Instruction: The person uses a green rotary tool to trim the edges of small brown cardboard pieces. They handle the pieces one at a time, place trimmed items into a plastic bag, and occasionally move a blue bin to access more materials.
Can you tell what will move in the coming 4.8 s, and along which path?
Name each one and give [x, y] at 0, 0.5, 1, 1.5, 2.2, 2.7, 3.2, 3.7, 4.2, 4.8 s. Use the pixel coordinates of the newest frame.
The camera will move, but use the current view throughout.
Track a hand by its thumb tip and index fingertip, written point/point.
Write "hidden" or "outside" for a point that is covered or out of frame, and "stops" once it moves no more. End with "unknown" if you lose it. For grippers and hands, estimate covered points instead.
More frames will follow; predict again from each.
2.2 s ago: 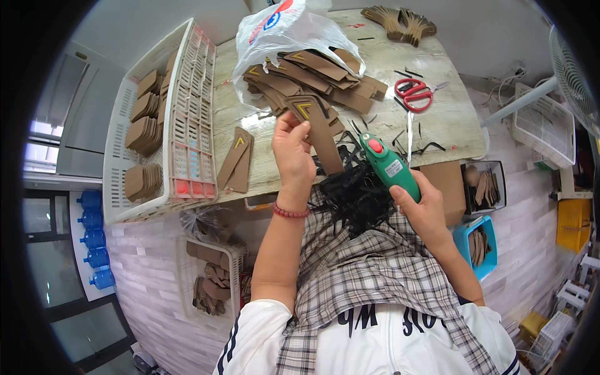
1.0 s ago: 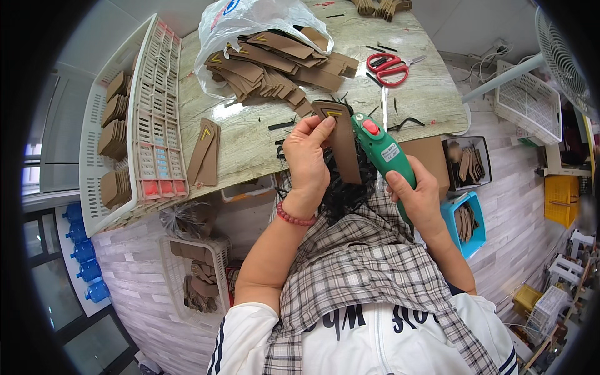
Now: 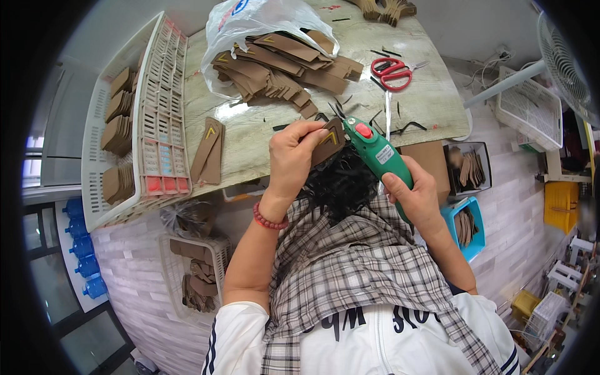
green electric cutting tool: [380, 155] [378, 158] [367, 152] [372, 156] [385, 154] [384, 157] [381, 160] [373, 160] [375, 164] [374, 157]
brown strip with yellow chevron: [326, 143] [200, 148] stops
brown strip with yellow chevron: hidden [235, 68] [281, 111] [310, 116] [341, 138] [321, 134] [325, 141] [286, 145] [220, 158] [220, 158]
brown strip with yellow chevron: hidden hidden hidden hidden [272, 110] [272, 110] [272, 110] [272, 110] [286, 126] [321, 122]
left hand: [320, 132]/[321, 125] [229, 62]/[224, 67] [262, 95]/[258, 99] [281, 97]/[279, 97] [317, 112]/[315, 111] [312, 112]/[312, 106] [319, 124]/[322, 117] [279, 133]/[282, 127] [271, 109]/[258, 112] [296, 103]/[294, 101]
right hand: [384, 177]/[386, 164] [379, 177]/[382, 167] [371, 175]/[375, 163] [376, 180]/[380, 165] [386, 177]/[388, 162] [387, 182]/[388, 166] [385, 184]/[384, 168] [378, 185]/[380, 167] [379, 185]/[380, 171] [377, 178]/[379, 168]

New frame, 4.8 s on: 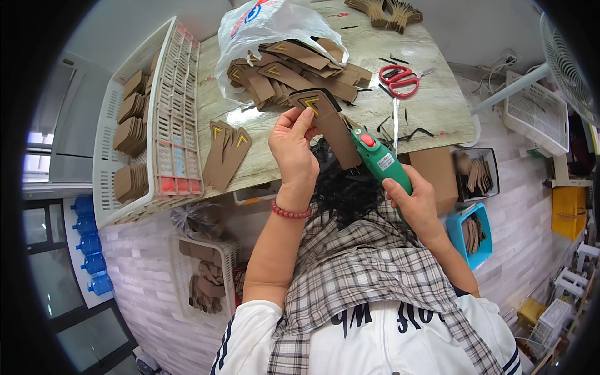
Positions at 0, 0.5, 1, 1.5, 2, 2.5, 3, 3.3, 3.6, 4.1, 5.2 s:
green electric cutting tool: [382, 162] [391, 162] [392, 163] [389, 165] [388, 164] [398, 164] [405, 163] [411, 162] [409, 159] [397, 160] [395, 163]
brown strip with yellow chevron: [331, 128] [351, 138] [340, 147] [336, 140] [338, 149] [226, 147] stops
brown strip with yellow chevron: [333, 113] [333, 113] [333, 113] [333, 113] [333, 113] [333, 113] [352, 127] [351, 126] [349, 100] [364, 124] [345, 130]
left hand: [307, 109]/[305, 107] [330, 120]/[331, 119] [329, 125]/[330, 120] [329, 127]/[330, 120] [332, 138]/[335, 132] [281, 125]/[288, 109] [337, 137]/[346, 122] [339, 127]/[347, 115] [335, 97]/[335, 91] [337, 109]/[337, 111] [334, 120]/[337, 115]
right hand: [385, 182]/[387, 173] [392, 181]/[393, 171] [394, 183]/[394, 172] [392, 186]/[391, 173] [392, 186]/[392, 173] [400, 184]/[400, 173] [406, 181]/[406, 173] [410, 180]/[410, 172] [409, 177]/[409, 170] [399, 180]/[400, 171] [398, 184]/[398, 172]

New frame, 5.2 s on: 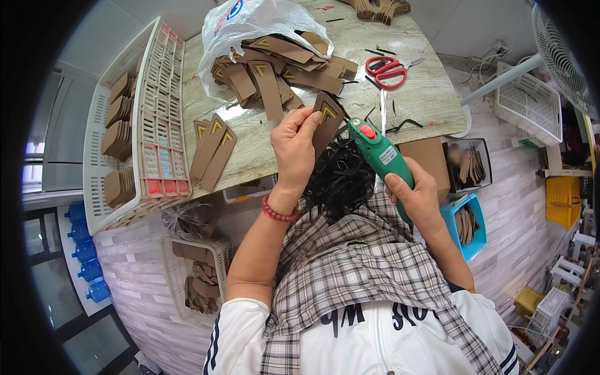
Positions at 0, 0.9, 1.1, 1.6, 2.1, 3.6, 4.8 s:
brown strip with yellow chevron: [325, 124] [324, 137] [308, 116] [297, 117] [284, 107] [209, 146] [209, 146]
brown strip with yellow chevron: [268, 89] [268, 89] [268, 89] [268, 89] [268, 89] [321, 113] [322, 121]
left hand: [318, 114]/[321, 109] [322, 128]/[323, 125] [301, 110]/[299, 109] [314, 131]/[314, 129] [313, 126]/[313, 123] [303, 98]/[298, 97] [316, 112]/[319, 106]

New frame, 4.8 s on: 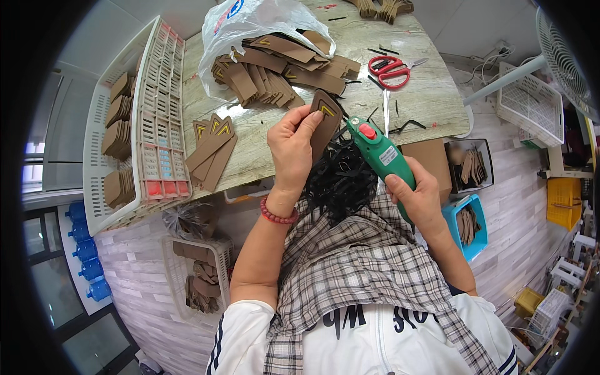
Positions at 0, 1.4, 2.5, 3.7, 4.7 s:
green electric cutting tool: [382, 156] [386, 160] [380, 169] [375, 166] [374, 163]
brown strip with yellow chevron: [324, 124] [319, 130] [306, 102] [310, 109] hidden
left hand: [318, 113]/[321, 107] [319, 120]/[318, 115] [321, 135]/[315, 125] [330, 144]/[322, 135] [232, 72]/[220, 77]
right hand: [386, 178]/[387, 165] [391, 185]/[395, 166] [383, 192]/[388, 177] [379, 189]/[383, 175] [377, 183]/[380, 170]

